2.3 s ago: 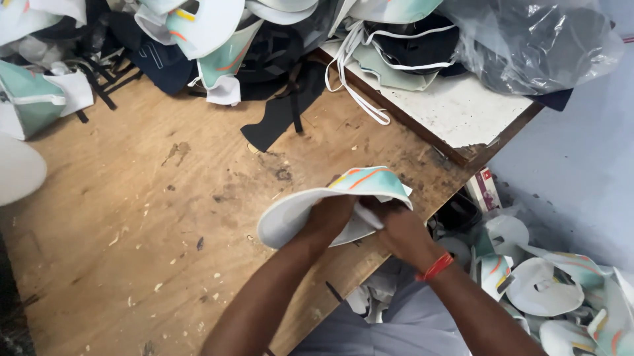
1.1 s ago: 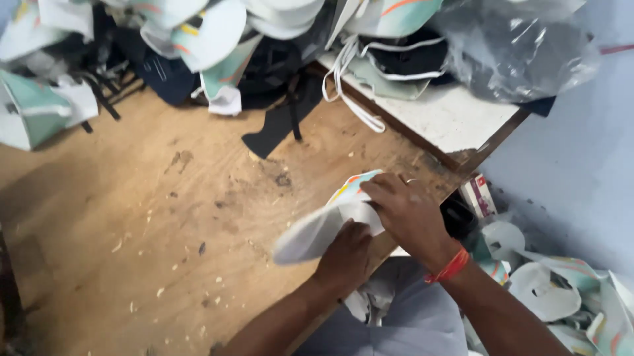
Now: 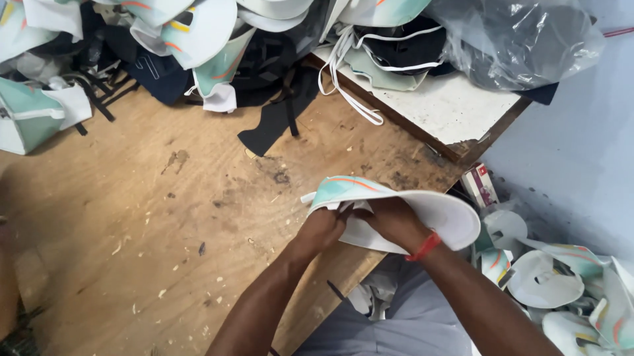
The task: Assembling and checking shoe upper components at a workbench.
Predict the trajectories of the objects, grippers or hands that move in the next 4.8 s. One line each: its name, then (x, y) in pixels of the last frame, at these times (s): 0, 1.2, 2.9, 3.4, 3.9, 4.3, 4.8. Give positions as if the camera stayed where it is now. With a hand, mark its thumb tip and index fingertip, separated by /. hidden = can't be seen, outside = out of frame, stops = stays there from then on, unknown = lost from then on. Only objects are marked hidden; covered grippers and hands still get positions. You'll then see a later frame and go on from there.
white and teal shoe upper: hidden hidden outside outside (327, 103) (383, 117) (442, 122)
white and teal shoe upper: hidden hidden outside outside (255, 83) (327, 79) (304, 117)
white and teal shoe upper: hidden hidden outside (265, 75) (265, 165) (296, 155) (266, 177)
left hand: (342, 218)/(356, 199) (369, 245)/(356, 210) (319, 63)/(318, 64) outside (285, 159)/(281, 155) (328, 198)/(335, 218) (331, 198)/(325, 173)
right hand: (357, 216)/(359, 195) (376, 218)/(366, 209) unknown

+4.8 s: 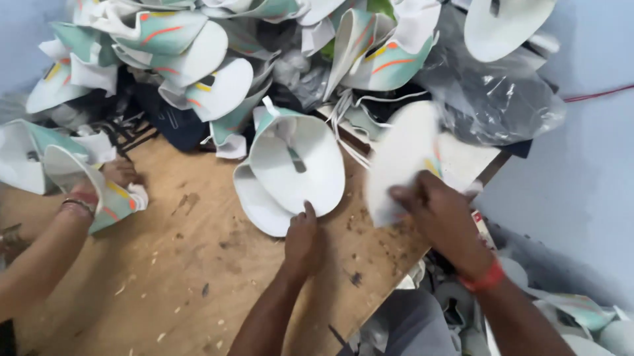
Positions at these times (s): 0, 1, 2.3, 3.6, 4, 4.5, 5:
white and teal shoe upper: (406, 163) (360, 268) (361, 303) (348, 298) (355, 295) (352, 311) (371, 313)
left hand: (324, 234)/(318, 212) (348, 309)/(356, 294) (330, 307)/(344, 295) (315, 293)/(330, 286) (341, 327)/(350, 314) (283, 281)/(288, 283) outside/(356, 332)
right hand: (391, 198)/(412, 204) (439, 295)/(434, 283) outside/(392, 320) outside/(404, 333) (435, 325)/(436, 312) (443, 307)/(433, 297) (454, 292)/(441, 278)

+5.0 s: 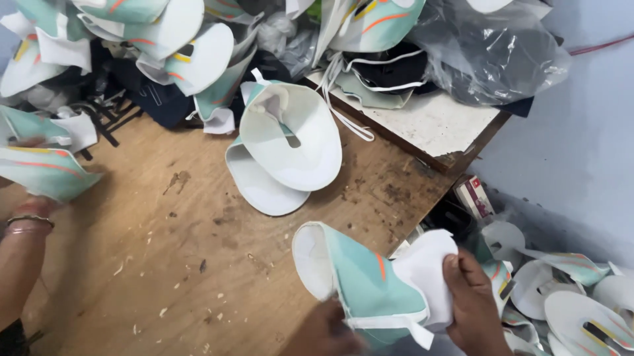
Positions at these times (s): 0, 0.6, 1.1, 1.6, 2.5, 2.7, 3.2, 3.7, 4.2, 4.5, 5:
white and teal shoe upper: (367, 282) (346, 207) (324, 208) (330, 194) (341, 223) (340, 222) (371, 191) (368, 206) (374, 178) (362, 187) (385, 209)
left hand: (343, 325)/(352, 300) (346, 226)/(345, 201) (336, 224)/(333, 219) (329, 220)/(326, 220) (351, 244)/(348, 226) (357, 252)/(347, 225) (376, 253)/(349, 215) (372, 246)/(359, 220) (375, 245)/(352, 219) (370, 246)/(356, 220) (374, 239)/(367, 213)
right hand: (452, 260)/(439, 246) (369, 264)/(355, 250) (349, 237)/(345, 225) (344, 233)/(335, 220) (352, 266)/(346, 250) (342, 257)/(334, 244) (377, 225)/(372, 211) (356, 223)/(360, 218) (350, 209)/(353, 199) (360, 214)/(355, 209) (368, 214)/(370, 205)

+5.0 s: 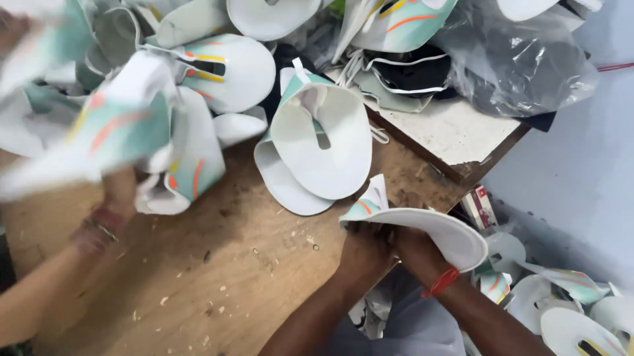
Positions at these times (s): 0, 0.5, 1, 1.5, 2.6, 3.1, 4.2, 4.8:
white and teal shoe upper: (411, 222) (402, 209) (396, 234) (400, 224) (368, 207) (367, 225) (385, 212) (383, 231)
left hand: (398, 251)/(392, 225) (400, 249)/(389, 215) (401, 243)/(395, 223) (391, 256)/(388, 243) (358, 233)/(364, 218) (359, 241)/(365, 227) (372, 245)/(371, 244) (378, 223)/(381, 202)
right hand: (393, 225)/(395, 216) (389, 232)/(389, 222) (393, 232)/(388, 218) (394, 247)/(392, 234) (370, 240)/(371, 226) (365, 244)/(367, 218) (380, 249)/(378, 227) (382, 230)/(383, 199)

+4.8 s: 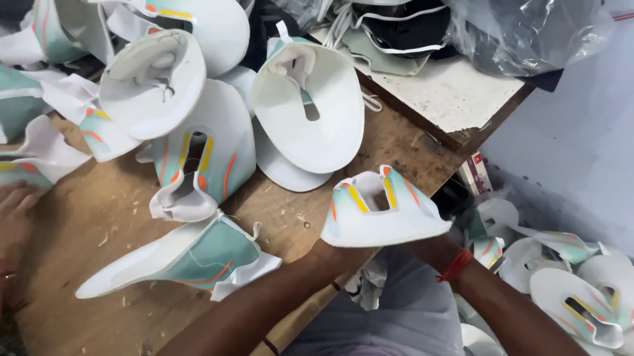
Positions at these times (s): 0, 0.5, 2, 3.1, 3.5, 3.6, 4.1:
white and teal shoe upper: (381, 213) (384, 220) (323, 210) (343, 203) (345, 209) (327, 218) (352, 203)
left hand: (376, 205)/(378, 183) (375, 213)/(383, 194) (333, 202)/(335, 191) (357, 240)/(350, 222) (372, 259)/(368, 239) (372, 263)/(371, 242) (368, 231)/(356, 198)
right hand: (380, 211)/(380, 179) (372, 218)/(366, 200) (356, 233)/(351, 196) (358, 249)/(361, 213) (357, 233)/(353, 219) (350, 246)/(342, 232) (387, 250)/(378, 240)

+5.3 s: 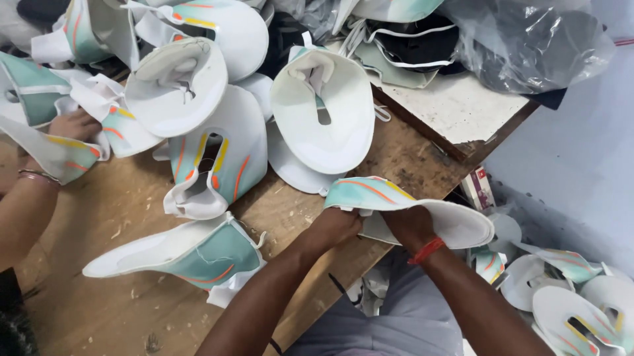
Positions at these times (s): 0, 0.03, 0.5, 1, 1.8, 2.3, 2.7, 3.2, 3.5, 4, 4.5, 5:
white and teal shoe upper: (401, 206) (402, 207) (410, 202) (400, 205) (437, 251) (571, 301) (571, 301) hidden hidden hidden hidden hidden
white and teal shoe upper: (323, 111) (323, 111) (323, 111) (323, 111) (323, 111) (354, 105) (405, 270) (414, 292) (408, 293) (360, 195) (328, 194) (394, 176)
left hand: (361, 221)/(369, 209) (362, 221)/(371, 207) (365, 238)/(372, 212) (379, 262)/(375, 231) (300, 168)/(302, 182) (326, 137)/(319, 126) (402, 350)/(411, 345) (366, 264)/(395, 217) (359, 219)/(382, 206) (382, 287)/(383, 293) (355, 218)/(357, 203) (360, 215)/(361, 202)
right hand: (383, 211)/(382, 199) (384, 208)/(383, 195) (392, 211)/(383, 192) (392, 259)/(374, 242) (405, 281)/(406, 258) unknown

